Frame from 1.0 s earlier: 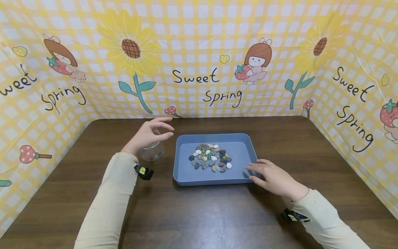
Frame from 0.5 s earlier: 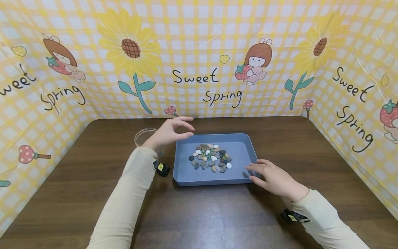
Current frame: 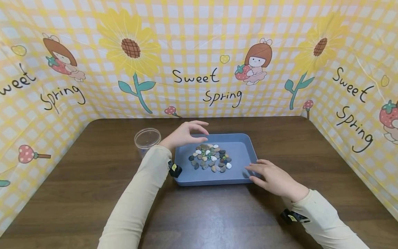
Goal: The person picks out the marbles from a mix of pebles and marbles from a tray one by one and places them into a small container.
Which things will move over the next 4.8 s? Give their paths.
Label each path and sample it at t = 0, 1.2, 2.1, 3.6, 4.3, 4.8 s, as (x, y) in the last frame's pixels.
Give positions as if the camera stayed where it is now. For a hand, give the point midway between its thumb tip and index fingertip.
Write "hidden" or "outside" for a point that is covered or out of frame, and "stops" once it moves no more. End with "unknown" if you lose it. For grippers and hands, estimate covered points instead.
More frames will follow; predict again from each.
red marble: hidden hidden (223, 157) (223, 153) (218, 150) (217, 147)
left hand: (200, 138) (217, 153) (216, 158) (214, 153) (210, 150) (208, 148)

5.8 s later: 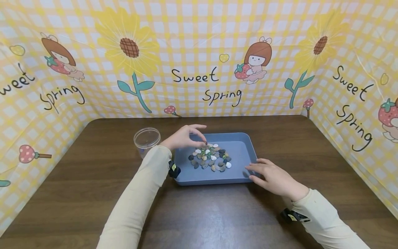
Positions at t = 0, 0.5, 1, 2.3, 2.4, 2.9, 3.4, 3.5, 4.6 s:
red marble: (206, 143) (202, 141) (194, 139) (172, 134) (171, 133) (162, 133) (154, 135) (153, 135) hidden
left hand: (198, 144) (194, 142) (187, 140) (166, 134) (164, 133) (156, 134) (149, 136) (148, 136) (146, 139)

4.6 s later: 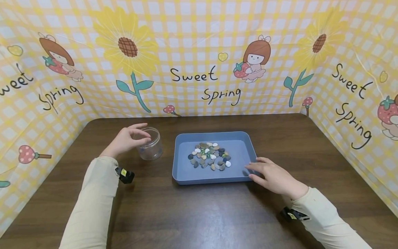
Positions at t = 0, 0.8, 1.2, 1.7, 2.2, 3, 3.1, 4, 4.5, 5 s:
left hand: (145, 139) (166, 131) (184, 132) (200, 136) (209, 141) (216, 153) (216, 153) (218, 157) stops

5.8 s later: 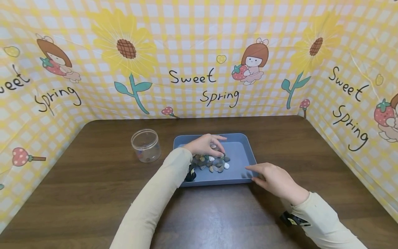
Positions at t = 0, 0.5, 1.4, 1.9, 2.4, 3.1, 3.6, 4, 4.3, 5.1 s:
blue marble: (224, 154) (220, 149) (212, 144) (207, 143) (198, 141) (182, 135) (168, 133) (158, 134) (152, 133) (148, 137)
left hand: (216, 155) (212, 151) (203, 145) (199, 144) (191, 141) (174, 136) (161, 134) (151, 134) (146, 133) (143, 137)

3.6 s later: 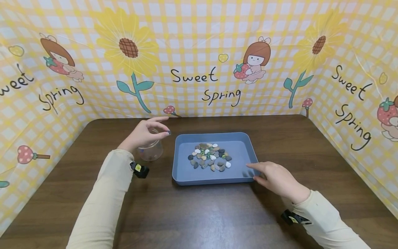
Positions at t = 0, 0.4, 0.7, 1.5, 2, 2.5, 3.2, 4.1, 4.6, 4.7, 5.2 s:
blue marble: (170, 132) (160, 132) (154, 131) (150, 136) hidden hidden hidden hidden hidden hidden hidden
left hand: (163, 133) (153, 132) (148, 132) (145, 136) (145, 140) (149, 134) (178, 134) (200, 140) (203, 145) (203, 146) (203, 153)

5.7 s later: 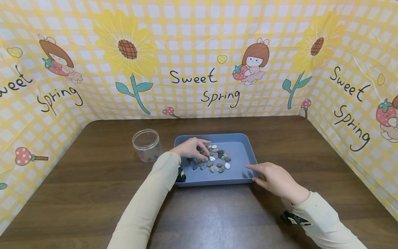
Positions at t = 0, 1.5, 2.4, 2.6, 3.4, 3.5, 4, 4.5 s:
green marble: (208, 157) (207, 148) (204, 143) (201, 142) (196, 141) (195, 141) (191, 137) (184, 134)
left hand: (201, 157) (200, 148) (197, 144) (194, 142) (189, 141) (188, 141) (184, 138) (177, 135)

